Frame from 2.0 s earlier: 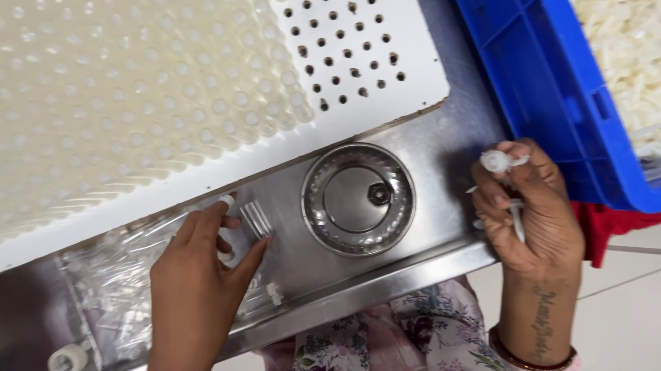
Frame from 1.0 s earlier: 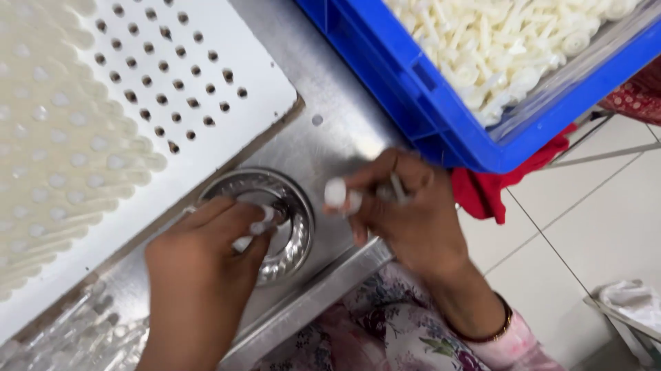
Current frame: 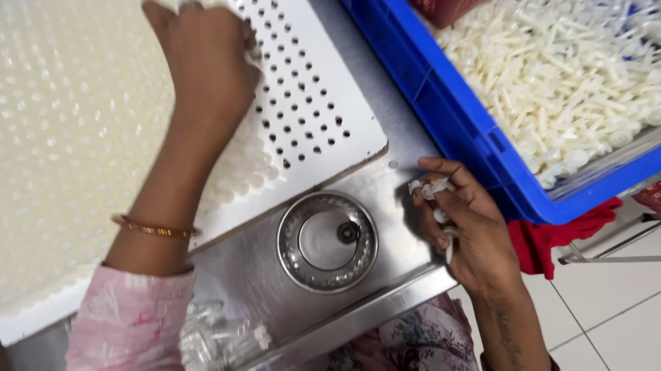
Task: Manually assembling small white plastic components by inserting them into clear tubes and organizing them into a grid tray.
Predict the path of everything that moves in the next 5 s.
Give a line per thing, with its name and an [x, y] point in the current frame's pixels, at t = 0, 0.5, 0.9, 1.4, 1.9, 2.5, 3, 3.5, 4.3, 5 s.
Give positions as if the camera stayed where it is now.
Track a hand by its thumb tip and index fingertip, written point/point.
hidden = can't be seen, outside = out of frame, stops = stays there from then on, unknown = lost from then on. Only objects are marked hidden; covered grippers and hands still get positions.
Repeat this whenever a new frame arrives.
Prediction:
clear plastic tube: hidden [179, 327] [290, 284] [336, 245] [345, 277] [341, 255] [249, 91] hidden hidden hidden
clear plastic tube: hidden hidden hidden hidden hidden hidden hidden [225, 335] [317, 274] [336, 275]
white plastic applicator insert: hidden [425, 200] [425, 199] [394, 249] [376, 271] [363, 247] hidden hidden hidden hidden
white plastic applicator insert: hidden hidden hidden hidden hidden hidden hidden hidden [411, 210] [382, 273]
handful of white plastic inserts: [442, 216] [441, 241] [452, 245] [439, 244] hidden hidden [426, 218] [405, 202] hidden hidden
left hand: [245, 67]/[248, 55] [189, 326]/[184, 310] [296, 289]/[293, 270] [345, 258]/[339, 244] [339, 288]/[339, 266] [343, 263]/[338, 245] [249, 98]/[249, 81] [220, 352]/[221, 332] [327, 280]/[327, 261] [327, 281]/[326, 263]
right hand: [437, 189]/[422, 167] [437, 198]/[442, 208] [433, 211]/[435, 192] [403, 255]/[421, 249] [394, 272]/[392, 263] [380, 245]/[376, 238] [443, 209]/[431, 183] [423, 191]/[423, 184] [418, 202]/[425, 186] [384, 272]/[387, 253]

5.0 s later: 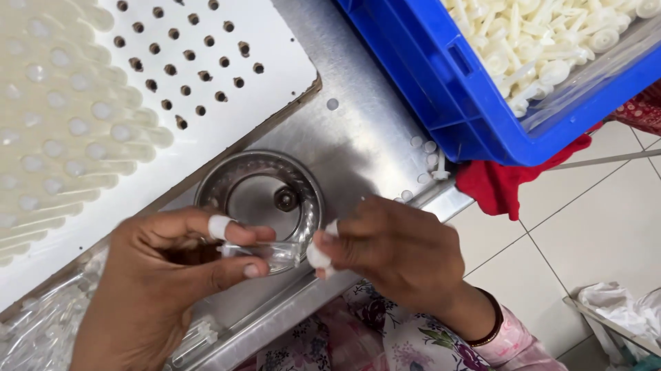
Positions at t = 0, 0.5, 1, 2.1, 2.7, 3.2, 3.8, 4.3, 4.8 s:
clear plastic tube: [263, 253] [199, 206] hidden hidden hidden hidden hidden hidden hidden
clear plastic tube: hidden hidden hidden hidden [262, 253] [196, 152] outside hidden hidden
white plastic applicator insert: [319, 255] [217, 190] hidden hidden hidden hidden hidden hidden hidden
white plastic applicator insert: hidden hidden [370, 163] [342, 179] [329, 261] hidden hidden hidden hidden
left hand: [252, 261]/[249, 238] [227, 204]/[185, 218] unknown
right hand: [323, 251]/[324, 229] [330, 212]/[310, 178] [362, 171]/[380, 141] [351, 184]/[348, 168] [337, 246]/[339, 239] [501, 88]/[525, 19] [460, 73]/[488, 59] outside outside

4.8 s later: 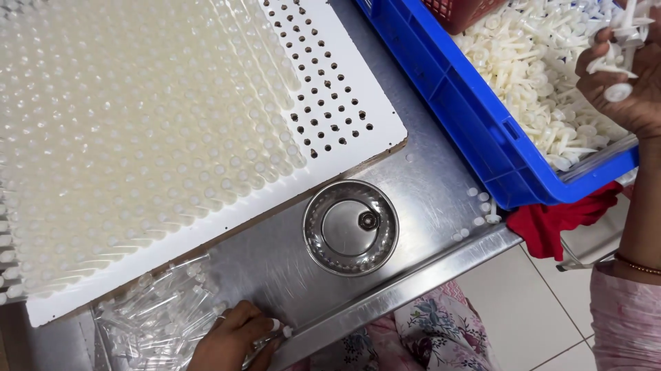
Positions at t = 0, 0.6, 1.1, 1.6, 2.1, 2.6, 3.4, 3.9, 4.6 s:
clear plastic tube: hidden [215, 313] [241, 298] [297, 280] [356, 261] [325, 186] hidden hidden hidden
clear plastic tube: hidden hidden hidden hidden hidden hidden hidden [185, 318] [337, 268]
white plastic applicator insert: hidden hidden hidden hidden [410, 254] [338, 169] hidden hidden hidden
handful of white plastic inserts: [620, 52] hidden hidden hidden [445, 264] [428, 209] [434, 225] [437, 224] [441, 219]
left hand: [270, 346]/[270, 324] [232, 315]/[225, 290] [245, 294]/[243, 282] [334, 258]/[348, 234] [354, 268]/[353, 251] [338, 179]/[330, 173] [150, 332]/[140, 321] [188, 321]/[175, 312] [339, 278]/[335, 260]

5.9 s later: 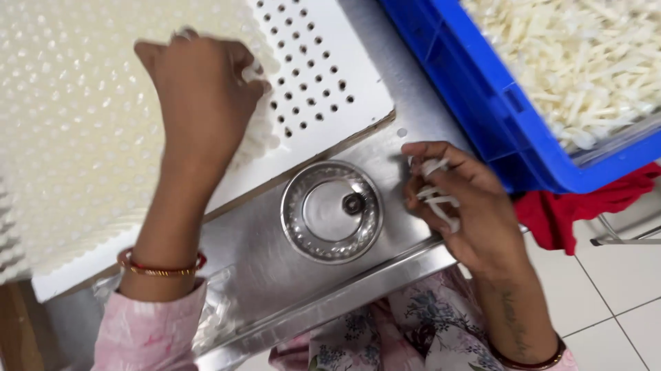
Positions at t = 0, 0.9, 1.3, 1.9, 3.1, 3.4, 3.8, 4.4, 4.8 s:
clear plastic tube: hidden [314, 259] [349, 210] [331, 242] hidden hidden hidden hidden hidden
clear plastic tube: hidden hidden hidden hidden hidden hidden [271, 286] [337, 219] [326, 243]
white plastic applicator insert: hidden [437, 157] [414, 184] [362, 237] hidden hidden hidden hidden hidden
white plastic applicator insert: hidden hidden hidden hidden [448, 171] [444, 178] [432, 180] [395, 224] [363, 241]
handful of white plastic inserts: [438, 200] [456, 190] [463, 194] hidden [453, 220] [451, 224] [445, 221] [440, 211] [436, 205]
left hand: [265, 83]/[253, 69] [326, 265]/[331, 251] [346, 229]/[350, 211] [339, 253]/[332, 236] [179, 319]/[162, 311] [206, 300]/[195, 277] [281, 292]/[273, 270] [350, 229]/[341, 211] [324, 251]/[324, 235]
right hand: [429, 166]/[409, 155] [461, 151]/[443, 150] [425, 200]/[420, 175] [374, 240]/[376, 235] [463, 172]/[445, 168] [460, 181]/[452, 182] [444, 190]/[440, 177] [409, 226]/[399, 210] [383, 251]/[387, 246]

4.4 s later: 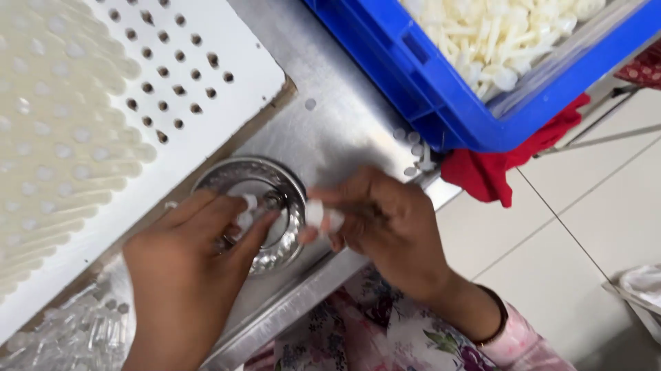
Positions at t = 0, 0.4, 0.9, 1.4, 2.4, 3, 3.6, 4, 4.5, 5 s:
clear plastic tube: [250, 217] [243, 247] [113, 86] hidden hidden hidden hidden hidden hidden hidden
clear plastic tube: hidden hidden hidden hidden [260, 212] [258, 253] [246, 235] [153, 74] hidden hidden
clear plastic tube: hidden hidden hidden hidden hidden hidden hidden hidden [92, 356] [226, 285]
white plastic applicator insert: [315, 213] [282, 240] hidden hidden hidden hidden hidden hidden hidden hidden
white plastic applicator insert: hidden hidden hidden [323, 165] [315, 201] [308, 238] [282, 215] hidden hidden hidden
handful of white plastic inserts: [365, 186] [361, 180] [355, 172] [339, 204] [368, 189] [364, 196] [359, 201] [354, 162] [401, 129] [388, 152]
left hand: [269, 226]/[254, 207] [243, 258]/[239, 238] [118, 95]/[95, 86] [67, 367]/outside [271, 225]/[254, 212] [274, 260]/[266, 233] [254, 236]/[234, 222] [160, 85]/[155, 53] outside/[77, 358] [234, 305]/[207, 271]
right hand: [331, 212]/[317, 195] [303, 251]/[303, 247] [363, 198]/[362, 161] [337, 175]/[314, 150] [332, 206]/[324, 184] [332, 234]/[327, 231] [315, 209]/[309, 195] [361, 173]/[347, 150] [423, 125]/[413, 120] [396, 123]/[383, 103]

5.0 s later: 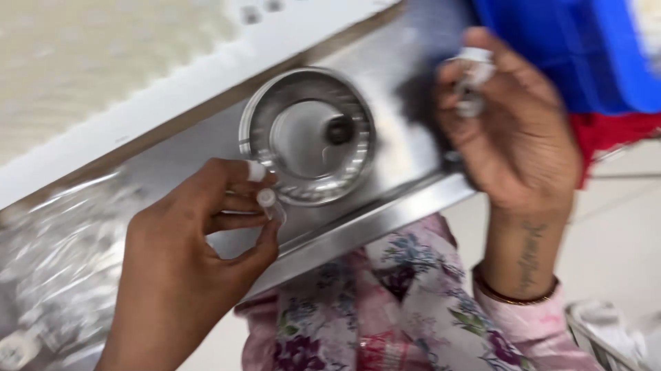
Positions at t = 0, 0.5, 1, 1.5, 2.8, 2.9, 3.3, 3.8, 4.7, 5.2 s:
clear plastic tube: [271, 204] [333, 135] [324, 188] outside hidden hidden hidden hidden hidden hidden
clear plastic tube: hidden hidden hidden hidden [329, 144] [330, 136] [326, 161] [303, 4] hidden hidden
white plastic applicator insert: [478, 74] [423, 118] [364, 182] hidden hidden hidden hidden hidden hidden hidden
white plastic applicator insert: hidden hidden hidden [441, 106] [458, 92] [454, 93] [425, 175] hidden hidden hidden
handful of white plastic inserts: [469, 104] [477, 130] hidden hidden hidden hidden hidden hidden hidden hidden
left hand: [274, 227]/[254, 184] [327, 158]/[331, 118] [330, 207]/[323, 186] outside [320, 157]/[330, 133] [326, 152]/[333, 128] [316, 159]/[319, 140] outside [243, 110]/[210, 73] [194, 263]/[194, 244]
right hand: [491, 71]/[483, 48] [429, 130]/[434, 106] [377, 192]/[390, 186] [448, 122]/[425, 90] [433, 96]/[437, 78] [445, 102]/[449, 76] [421, 181]/[448, 166] outside [500, 7]/outside unknown

